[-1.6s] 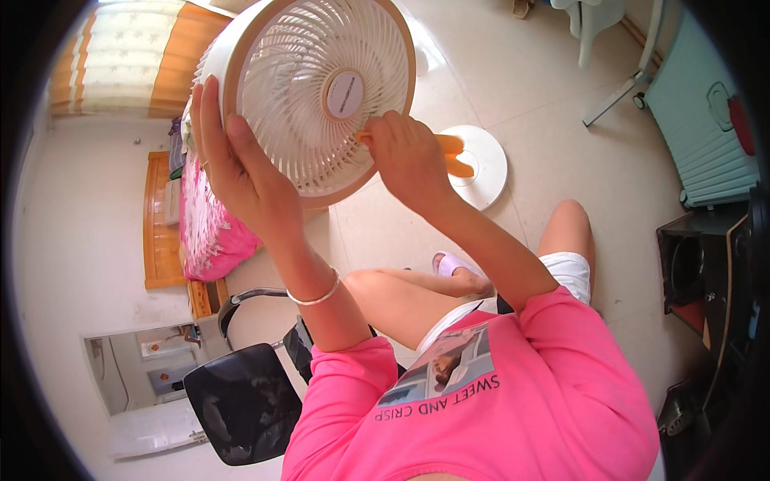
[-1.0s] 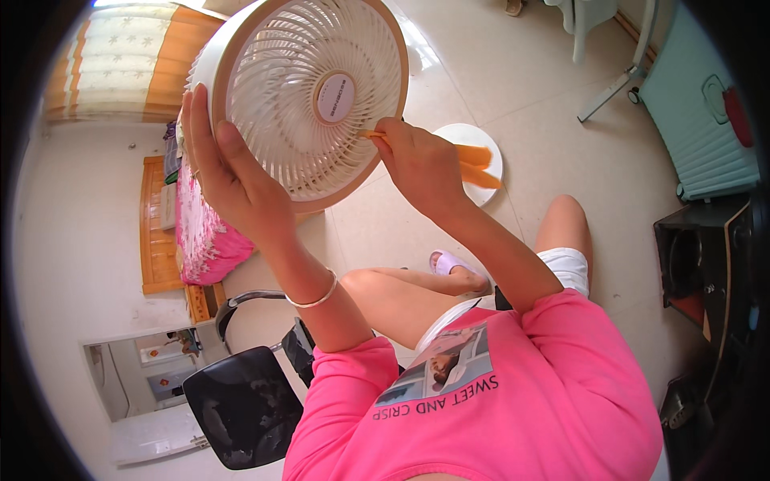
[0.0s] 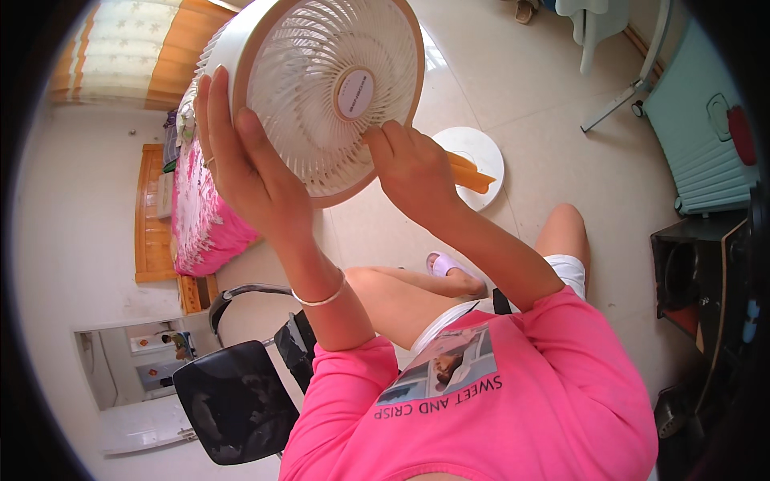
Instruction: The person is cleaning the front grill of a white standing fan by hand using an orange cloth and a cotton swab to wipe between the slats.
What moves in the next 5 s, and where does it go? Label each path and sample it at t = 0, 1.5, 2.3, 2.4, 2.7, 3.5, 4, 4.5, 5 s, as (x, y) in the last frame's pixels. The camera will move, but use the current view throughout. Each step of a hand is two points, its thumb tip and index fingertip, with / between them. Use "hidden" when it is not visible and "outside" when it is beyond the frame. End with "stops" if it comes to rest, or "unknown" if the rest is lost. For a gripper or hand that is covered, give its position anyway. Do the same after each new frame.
orange cloth: (466, 174) (406, 170) (450, 217) (443, 211) (448, 247) (496, 244) (481, 246) (460, 233) (462, 219)
left hand: (236, 112)/(222, 74) (240, 125)/(215, 91) (399, 203)/(407, 205) (398, 205)/(407, 212) (402, 210)/(416, 222) (470, 208)/(471, 203) (454, 208)/(458, 199) (441, 217)/(445, 202) (444, 209)/(453, 193)
right hand: (387, 154)/(376, 142) (397, 174)/(400, 164) (449, 190)/(442, 193) (451, 199)/(445, 192) (437, 221)/(437, 216) (480, 217)/(477, 206) (475, 214)/(472, 207) (467, 231)/(464, 225) (471, 211)/(469, 202)

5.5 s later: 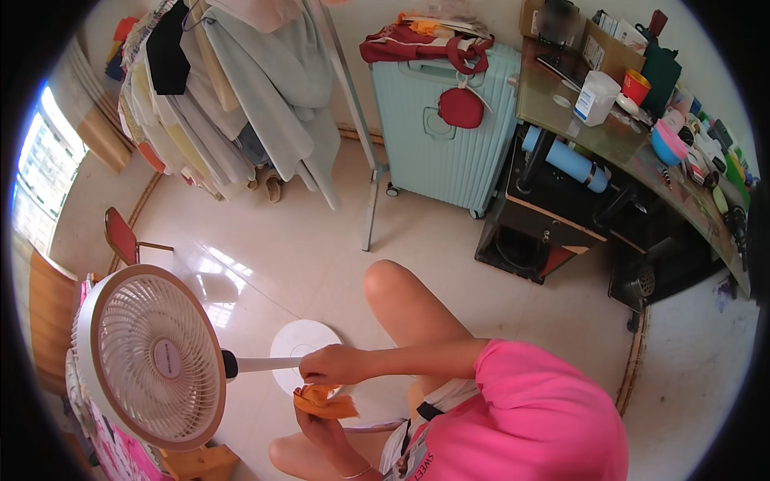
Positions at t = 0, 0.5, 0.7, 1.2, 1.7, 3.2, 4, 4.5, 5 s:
white standing fan: (152, 357) (152, 357) (152, 357) (152, 357) (152, 357) (152, 357) (155, 376) (160, 375) (164, 381)
orange cloth: (325, 403) (323, 402) (320, 397) (320, 401) (311, 402) (291, 419) (215, 446) (207, 455) (211, 453)
white cotton swab: hidden hidden hidden hidden (300, 370) (262, 392) (203, 382) (171, 412) (172, 412)
left hand: (295, 402)/(296, 386) (280, 406)/(280, 387) (277, 405)/(284, 390) (278, 407)/(288, 398) (274, 412)/(285, 402) (259, 416)/(256, 413) (171, 436)/(132, 438) (169, 442)/(132, 437) (166, 445)/(147, 438)
right hand: (308, 383)/(311, 378) (311, 397)/(303, 392) (305, 400)/(299, 397) (298, 399)/(296, 400) (299, 391)/(293, 391) (265, 398)/(262, 397) (204, 384)/(194, 381) (191, 413)/(178, 410) (190, 420)/(179, 414)

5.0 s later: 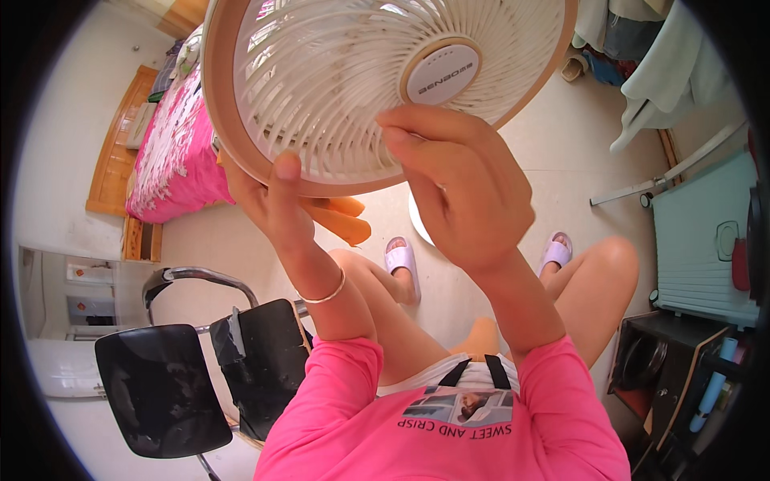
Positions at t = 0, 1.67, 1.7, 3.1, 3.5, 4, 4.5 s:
white standing fan: (385, 78) (417, 61) (421, 59) (413, 46) (409, 46) stops
orange cloth: (339, 219) (346, 229) (349, 228) (332, 243) (329, 245) (333, 245) (335, 239)
white cotton swab: (377, 125) (397, 104) (390, 97) (384, 88) (352, 120) (395, 80) (380, 124)
left hand: (285, 151)/(253, 114) (308, 148)/(241, 99) (309, 148)/(243, 98) (287, 159)/(239, 114) (275, 165)/(230, 118) (278, 164)/(238, 118) (274, 161)/(241, 117)
right hand: (386, 162)/(396, 143) (412, 128)/(414, 116) (406, 123)/(405, 112) (408, 104)/(406, 91) (385, 123)/(387, 110) (419, 100)/(413, 92) (416, 118)/(425, 104)

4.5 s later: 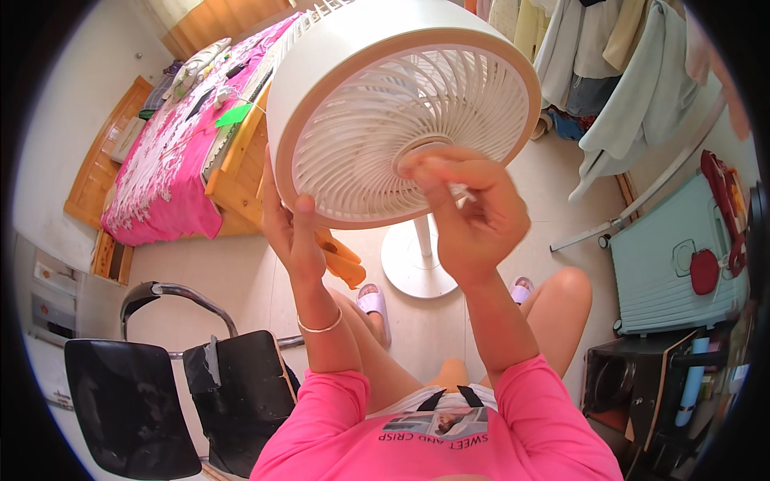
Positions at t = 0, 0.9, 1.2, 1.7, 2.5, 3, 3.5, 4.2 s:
white cotton swab: (404, 170) (421, 134) (409, 139) (428, 138) (425, 124) (445, 107) (480, 122) (528, 153)
right hand: (426, 168)/(436, 160) (429, 151)/(433, 144) (416, 159)/(424, 149) (433, 155)/(442, 147) (445, 140)/(454, 135) (449, 132)/(463, 134) (482, 133)/(495, 132) (503, 140)/(514, 139)

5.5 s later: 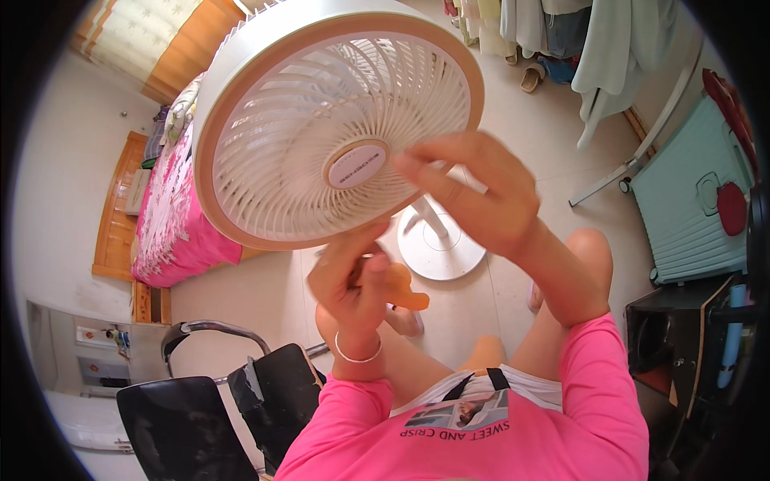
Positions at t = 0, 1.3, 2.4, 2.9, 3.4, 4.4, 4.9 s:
white standing fan: (339, 125) (340, 116) (345, 111) (342, 112) (343, 111) (336, 108) (334, 109)
orange cloth: (401, 287) (339, 261) (339, 263) (338, 266) (338, 270) (334, 277) (333, 278)
white cotton swab: (397, 158) (397, 107) (404, 103) (403, 112) (404, 125) (402, 145) (393, 158)
left hand: (379, 246)/(375, 228) (270, 226)/(264, 217) (279, 226)/(257, 208) (278, 227)/(258, 209) (283, 222)/(248, 203) (286, 218)/(246, 199) (288, 217)/(242, 199)
right hand: (425, 188)/(407, 161) (420, 146)/(420, 120) (422, 136)/(422, 105) (416, 145)/(417, 113) (401, 122)/(389, 104) (401, 131)/(379, 121) (372, 126)/(365, 131)

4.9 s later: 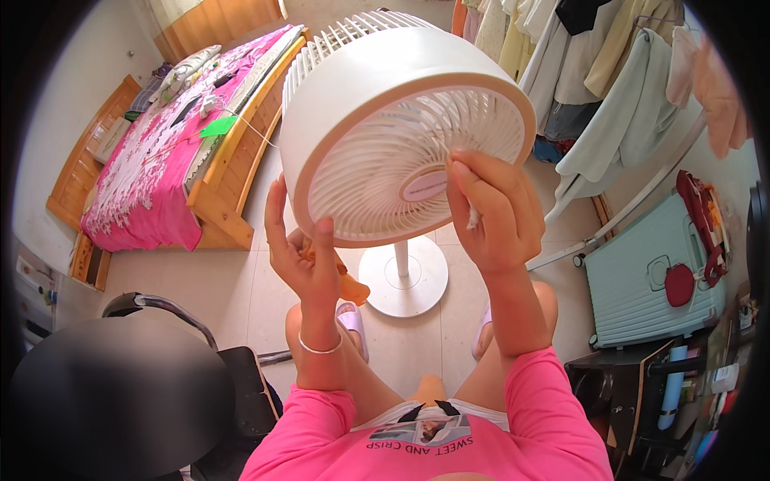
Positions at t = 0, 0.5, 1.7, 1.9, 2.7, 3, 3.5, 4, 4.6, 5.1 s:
white cotton swab: (466, 195) (461, 196) (434, 169) (437, 170) (399, 183) (393, 190) (414, 180) (415, 186) (406, 179) (386, 191)
right hand: (450, 164)/(458, 167) (447, 172)/(452, 172) (438, 178)/(453, 178) (435, 180)/(449, 181) (409, 189)/(424, 191) (407, 200)/(421, 199) (409, 198)/(420, 196) (415, 196)/(429, 195) (400, 194)/(414, 190) (398, 194)/(409, 193)

